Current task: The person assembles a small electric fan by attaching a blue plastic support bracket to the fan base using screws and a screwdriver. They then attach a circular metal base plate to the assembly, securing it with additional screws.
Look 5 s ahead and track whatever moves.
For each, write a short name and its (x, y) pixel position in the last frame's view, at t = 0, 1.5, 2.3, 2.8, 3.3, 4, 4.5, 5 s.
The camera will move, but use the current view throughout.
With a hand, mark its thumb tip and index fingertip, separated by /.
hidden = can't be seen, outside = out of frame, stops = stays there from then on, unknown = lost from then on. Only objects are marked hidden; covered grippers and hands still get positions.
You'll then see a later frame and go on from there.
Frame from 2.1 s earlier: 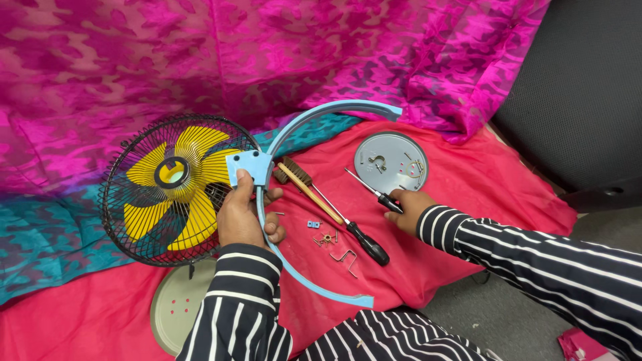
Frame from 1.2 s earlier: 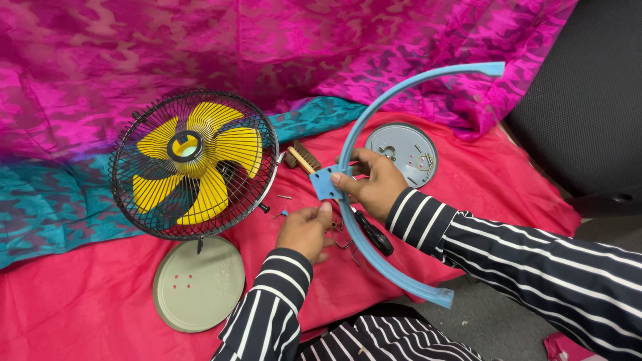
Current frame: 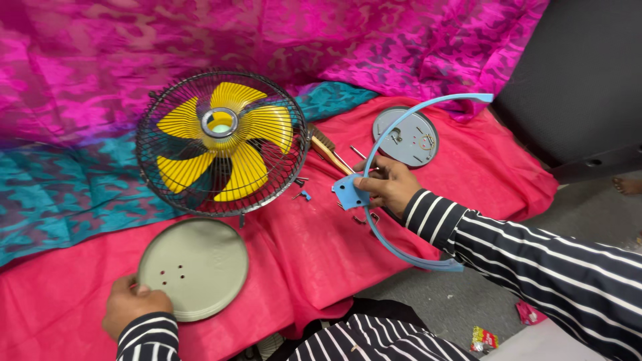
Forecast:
blue curved plastic bracket: (361, 188) (334, 126) (460, 218) (455, 188) (458, 199) (404, 97) (401, 79) (390, 82)
gray-green round metal base plate: (194, 269) (419, 210) (502, 124) (501, 95) (540, 97) (541, 110) (548, 92) (541, 96)
left hand: (142, 289)/(136, 278) (358, 141)/(337, 139) (325, 77)/(376, 96) (336, 67)/(386, 87) (404, 116)/(403, 89) (393, 81)/(412, 84) (418, 98)/(421, 98) (419, 119)/(411, 101)
right hand: (357, 180)/(354, 170) (400, 119)/(369, 146) (433, 107)/(402, 104) (433, 89)/(408, 97) (435, 97)/(413, 105) (462, 95)/(442, 104) (447, 86)/(429, 96) (446, 89)/(426, 96)

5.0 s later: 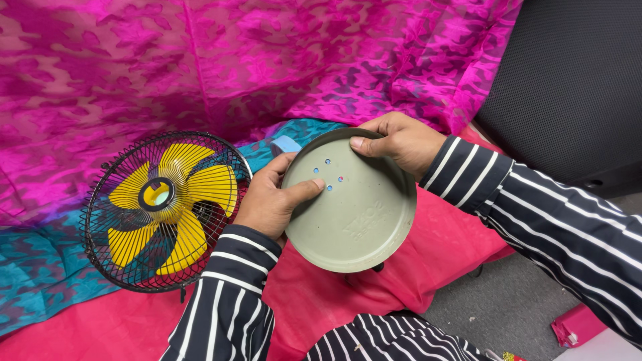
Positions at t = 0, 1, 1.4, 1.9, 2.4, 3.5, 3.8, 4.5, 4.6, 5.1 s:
blue curved plastic bracket: (285, 145) (285, 157) (268, 156) (328, 210) (316, 221) (137, 136) (165, 127) (281, 141) (271, 147) (254, 134)
gray-green round metal base plate: (348, 200) (347, 206) (331, 203) (243, 148) (233, 163) (231, 180) (257, 178) (338, 206) (331, 206) (320, 191)
left hand: (321, 183)/(320, 158) (318, 188)/(319, 167) (305, 188)/(304, 166) (204, 154)/(200, 129) (191, 173)/(187, 147) (191, 188)/(178, 153) (215, 184)/(207, 151) (321, 195)/(314, 160) (315, 194)/(307, 160) (302, 182)/(292, 145)
right hand: (353, 142)/(339, 149) (346, 149)/(330, 153) (382, 95)/(349, 127) (372, 230)/(371, 230) (350, 249)/(342, 240) (342, 258)/(343, 251) (350, 250)/(342, 244) (356, 240)/(345, 232) (370, 220)/(362, 211) (401, 190)/(406, 187)

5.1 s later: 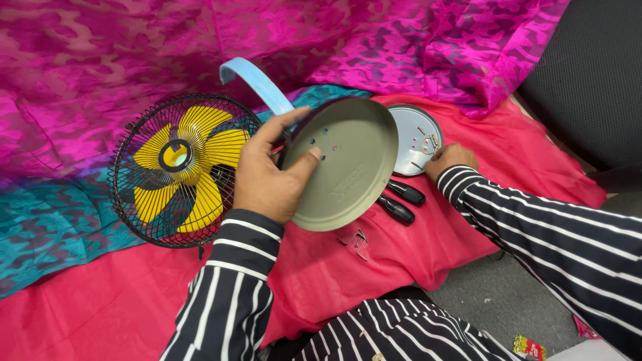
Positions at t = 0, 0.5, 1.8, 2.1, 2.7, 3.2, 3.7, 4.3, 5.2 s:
blue curved plastic bracket: (271, 96) (185, 59) (191, 75) (205, 78) (204, 68) (267, 87) (296, 120) (297, 119) (290, 122)
gray-green round metal base plate: (339, 163) (282, 113) (283, 124) (292, 126) (293, 118) (342, 152) (360, 177) (364, 165) (358, 164)
small metal screw: hidden hidden hidden hidden hidden hidden (424, 124) (398, 107) (344, 127)
left hand: (320, 152)/(311, 111) (251, 112)/(232, 72) (253, 122)/(233, 84) (264, 121)/(246, 86) (265, 114)/(247, 79) (318, 143)/(308, 106) (337, 163)/(328, 132) (341, 151)/(331, 126) (333, 148)/(332, 130)
right hand: (430, 165)/(435, 162) (410, 161)/(411, 162) (373, 212)/(369, 208) (415, 178)/(415, 173) (429, 170)/(429, 162) (422, 144)/(421, 136) (429, 128)/(423, 126) (407, 102)/(403, 95) (356, 127)/(350, 122)

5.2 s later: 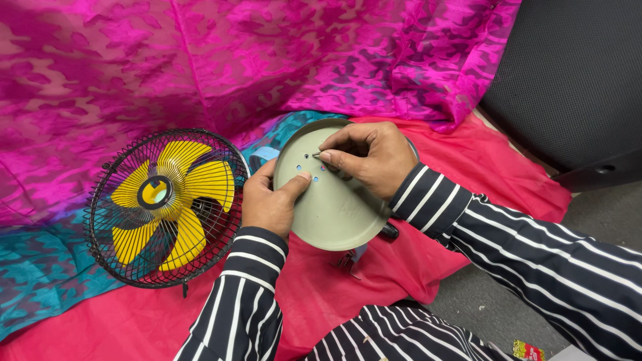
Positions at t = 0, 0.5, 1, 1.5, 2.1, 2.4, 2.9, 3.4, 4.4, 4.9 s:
blue curved plastic bracket: (265, 153) (265, 152) (269, 143) (271, 140) (237, 106) (227, 111) (247, 126) (264, 131) (297, 101) (293, 129)
gray-green round metal base plate: (333, 189) (336, 191) (343, 190) (341, 192) (318, 146) (308, 149) (322, 176) (336, 174) (364, 151) (372, 182)
shorter black-handled screwdriver: (386, 201) (386, 201) (386, 201) (386, 201) (386, 201) (386, 201) (386, 201) (386, 201) (386, 201) (400, 202)
longer black-handled screwdriver: (388, 232) (388, 232) (388, 232) (388, 232) (388, 232) (365, 218) (401, 189) (418, 128) (436, 158) (434, 163)
small metal screw: (316, 155) (312, 157) (321, 158) (321, 155) (295, 120) (284, 124) (305, 149) (317, 149) (347, 122) (352, 153)
left hand: (308, 175)/(306, 158) (313, 175)/(306, 157) (322, 169)/(312, 147) (324, 171)/(313, 148) (294, 138)/(276, 110) (285, 142)/(269, 114) (304, 164)/(288, 134) (316, 163)/(301, 136) (344, 141)/(330, 111) (351, 172)/(336, 139)
right hand: (327, 155)/(322, 150) (324, 162)/(322, 151) (322, 155)/(339, 152) (323, 155)/(339, 156) (389, 158)/(397, 168) (380, 235)/(388, 219) (409, 191)/(414, 191) (448, 144)/(438, 143) (434, 169)/(430, 156) (390, 205)/(383, 190)

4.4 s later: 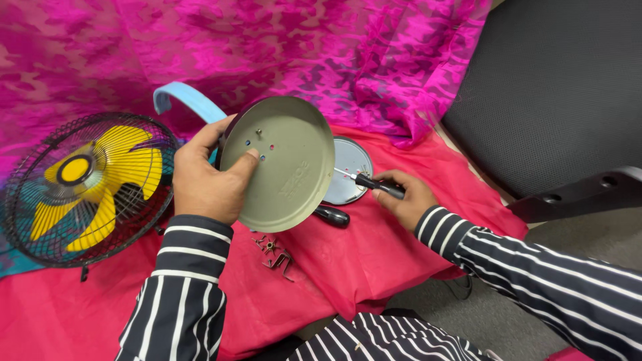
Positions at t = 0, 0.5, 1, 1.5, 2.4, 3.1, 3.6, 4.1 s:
blue curved plastic bracket: (201, 105) (188, 133) (197, 120) (177, 104) (173, 84) (170, 86) (165, 89) (158, 92)
gray-green round metal base plate: (276, 164) (274, 197) (272, 178) (250, 149) (246, 142) (242, 141) (240, 138) (236, 137)
shorter black-handled screwdriver: (328, 215) (331, 218) (343, 187) (316, 141) (295, 122) (292, 127) (283, 123) (270, 115)
longer black-handled screwdriver: (363, 180) (354, 184) (341, 190) (324, 197) stops
small metal screw: (259, 132) (255, 165) (254, 148) (228, 119) (228, 108) (224, 110) (220, 108) (214, 108)
left hand: (252, 151)/(242, 120) (250, 183)/(240, 148) (249, 166)/(241, 135) (225, 135)/(220, 116) (222, 128)/(214, 101) (218, 129)/(211, 105) (217, 126)/(208, 103) (212, 126)/(205, 105)
right hand: (375, 192)/(374, 178) (329, 223)/(325, 207) (338, 186)/(339, 183) (335, 155)/(328, 135) (307, 135)/(303, 118) (305, 138)/(299, 122) (298, 142)/(293, 112) (291, 141)/(288, 104)

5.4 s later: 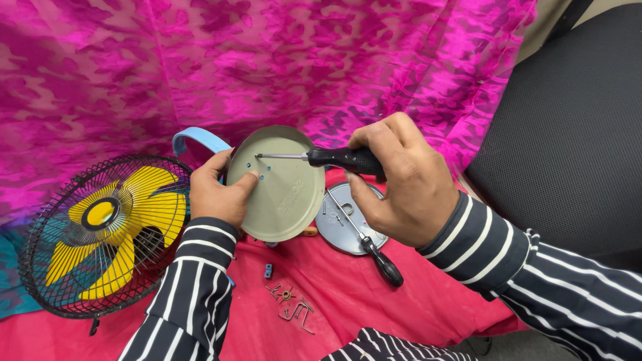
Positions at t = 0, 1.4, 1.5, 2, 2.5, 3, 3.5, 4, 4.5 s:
gray-green round metal base plate: (275, 183) (286, 183) (283, 182) (288, 183) (281, 182) (283, 182) (284, 184) (279, 183) (278, 182)
shorter black-handled screwdriver: (321, 157) (337, 173) (334, 175) (337, 168) (333, 161) (336, 155) (337, 166) (331, 164) (327, 164)
small metal screw: (258, 155) (270, 156) (267, 155) (272, 156) (266, 155) (267, 156) (268, 156) (261, 157) (260, 156)
left hand: (253, 173)/(241, 152) (266, 171)/(251, 147) (266, 172)/(251, 147) (267, 170)/(251, 146) (264, 172)/(246, 147) (265, 172)/(249, 147) (264, 172)/(250, 149) (261, 173)/(245, 150) (257, 172)/(241, 149)
right hand: (347, 172)/(358, 145) (352, 194)/(369, 166) (358, 206)/(369, 165) (357, 187)/(373, 148) (357, 178)/(373, 147) (360, 162)/(381, 136) (354, 168)/(375, 137) (361, 188)/(374, 144) (358, 189)/(368, 144)

